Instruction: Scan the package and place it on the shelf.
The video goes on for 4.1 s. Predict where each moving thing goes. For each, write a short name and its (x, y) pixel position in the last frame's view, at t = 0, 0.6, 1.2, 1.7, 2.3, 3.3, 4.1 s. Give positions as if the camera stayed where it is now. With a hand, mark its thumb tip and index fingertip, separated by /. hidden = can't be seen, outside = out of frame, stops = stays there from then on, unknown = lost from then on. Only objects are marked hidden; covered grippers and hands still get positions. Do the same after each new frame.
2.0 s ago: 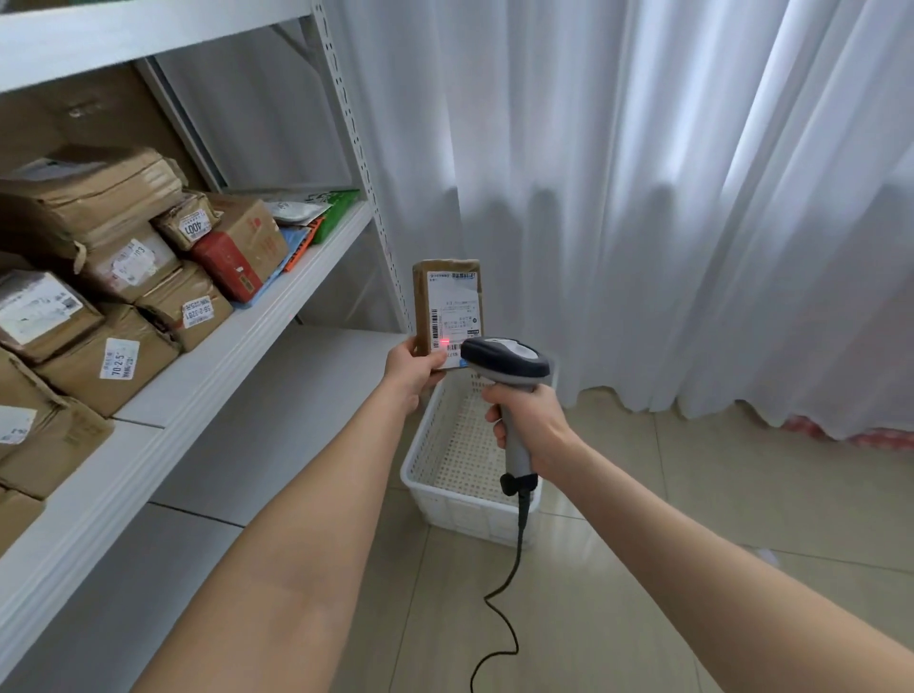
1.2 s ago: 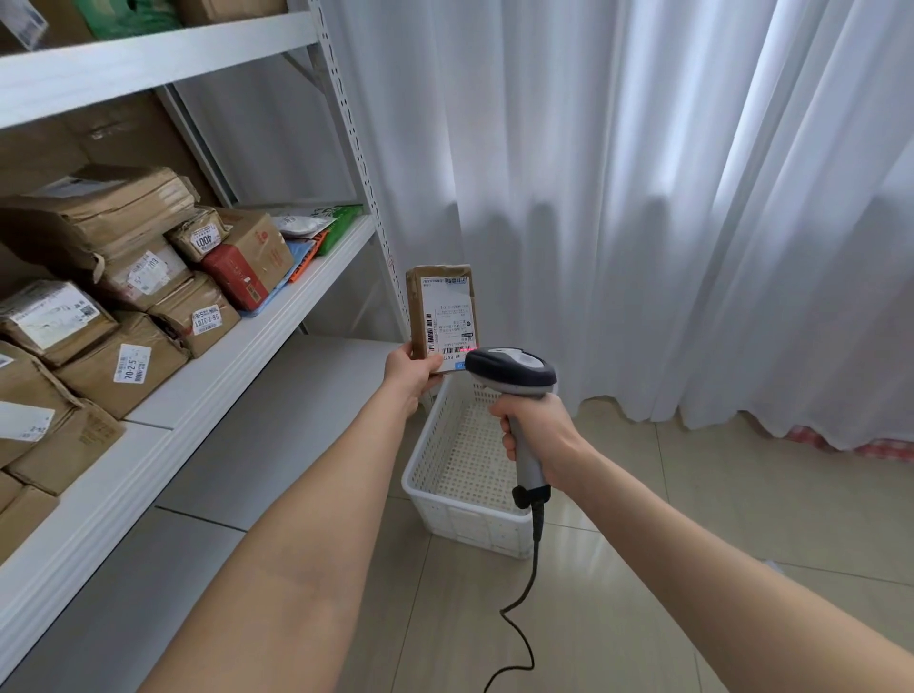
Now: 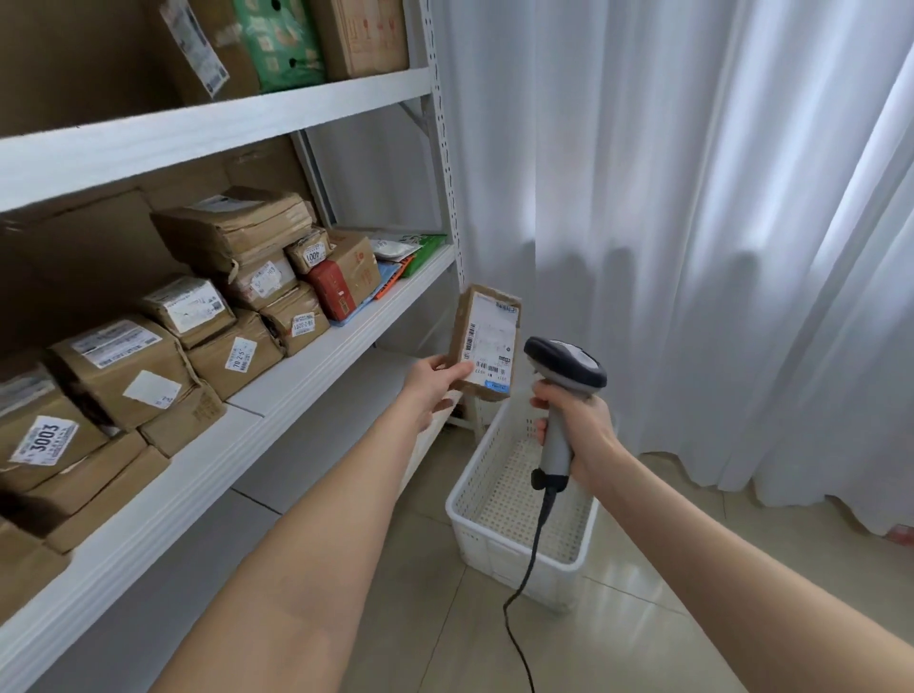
gray and black barcode scanner: (563, 389) (449, 355) (156, 287) (176, 290) (487, 318) (591, 377) (593, 437)
small cardboard box with blue-marked label: (487, 340) (374, 333) (94, 310) (114, 317) (103, 325) stops
left hand: (471, 365)/(457, 360) (345, 348)/(344, 349) (65, 310)/(58, 321) (60, 301)/(33, 297) (423, 320)/(433, 317) (553, 377)/(554, 377) (563, 443)/(558, 441)
right hand: (531, 391)/(536, 394) (418, 352)/(430, 351) (112, 290)/(140, 289) (137, 292)/(167, 290) (460, 298)/(460, 312) (577, 366)/(575, 378) (581, 433)/(586, 441)

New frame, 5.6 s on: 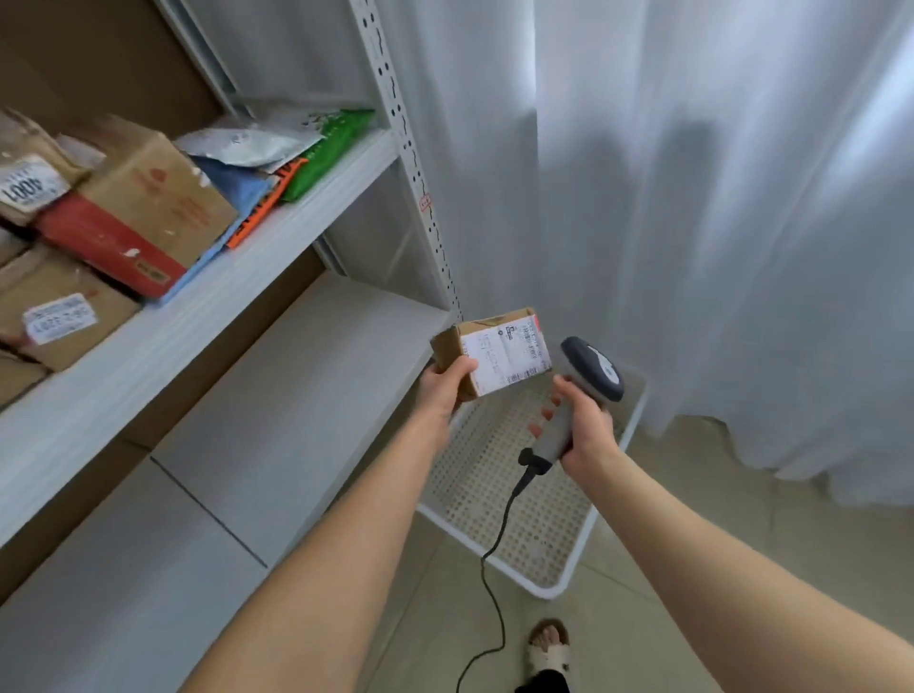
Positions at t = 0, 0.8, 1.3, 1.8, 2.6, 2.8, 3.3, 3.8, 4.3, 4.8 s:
gray and black barcode scanner: (578, 391) (262, 481) (113, 613) outside outside outside outside outside outside outside
small cardboard box with red-marked label: (494, 353) (100, 525) (58, 615) (67, 594) outside outside outside outside (1, 607) outside
left hand: (476, 366)/(469, 365) (81, 511)/(164, 474) (65, 624)/(120, 537) (95, 604)/(124, 506) (48, 652)/(64, 569) (48, 650)/(57, 578) (39, 631)/(62, 549) (47, 627)/(78, 531) (50, 610)/(75, 521) outside/(7, 534)
right hand: (547, 384)/(553, 383) (194, 493)/(222, 467) (10, 599)/(64, 575) outside outside outside outside outside outside outside

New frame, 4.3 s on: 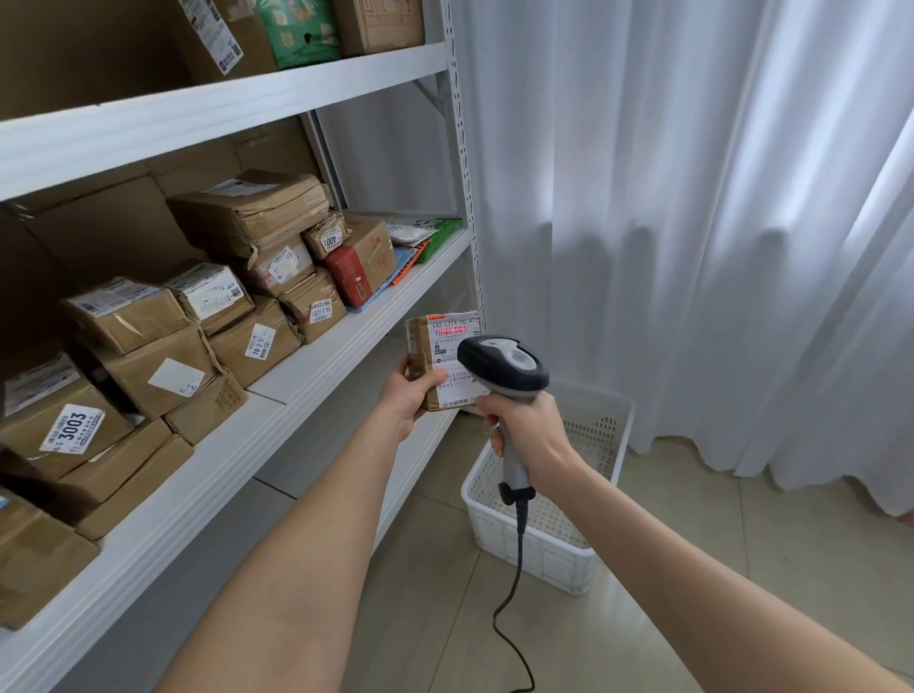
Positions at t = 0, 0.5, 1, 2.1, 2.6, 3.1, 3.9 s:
gray and black barcode scanner: (507, 390) (481, 389) (455, 357) (36, 318) (54, 331) (120, 313) (455, 347)
small cardboard box with red-marked label: (443, 360) (417, 361) (361, 353) outside outside outside (37, 354)
left hand: (445, 373)/(430, 356) (421, 374)/(405, 359) (358, 367)/(340, 371) outside outside outside (433, 388)/(418, 400)
right hand: (479, 405)/(481, 412) (454, 408)/(468, 421) (424, 367)/(431, 369) outside/(20, 317) outside/(51, 333) (67, 316)/(93, 323) (428, 333)/(428, 350)

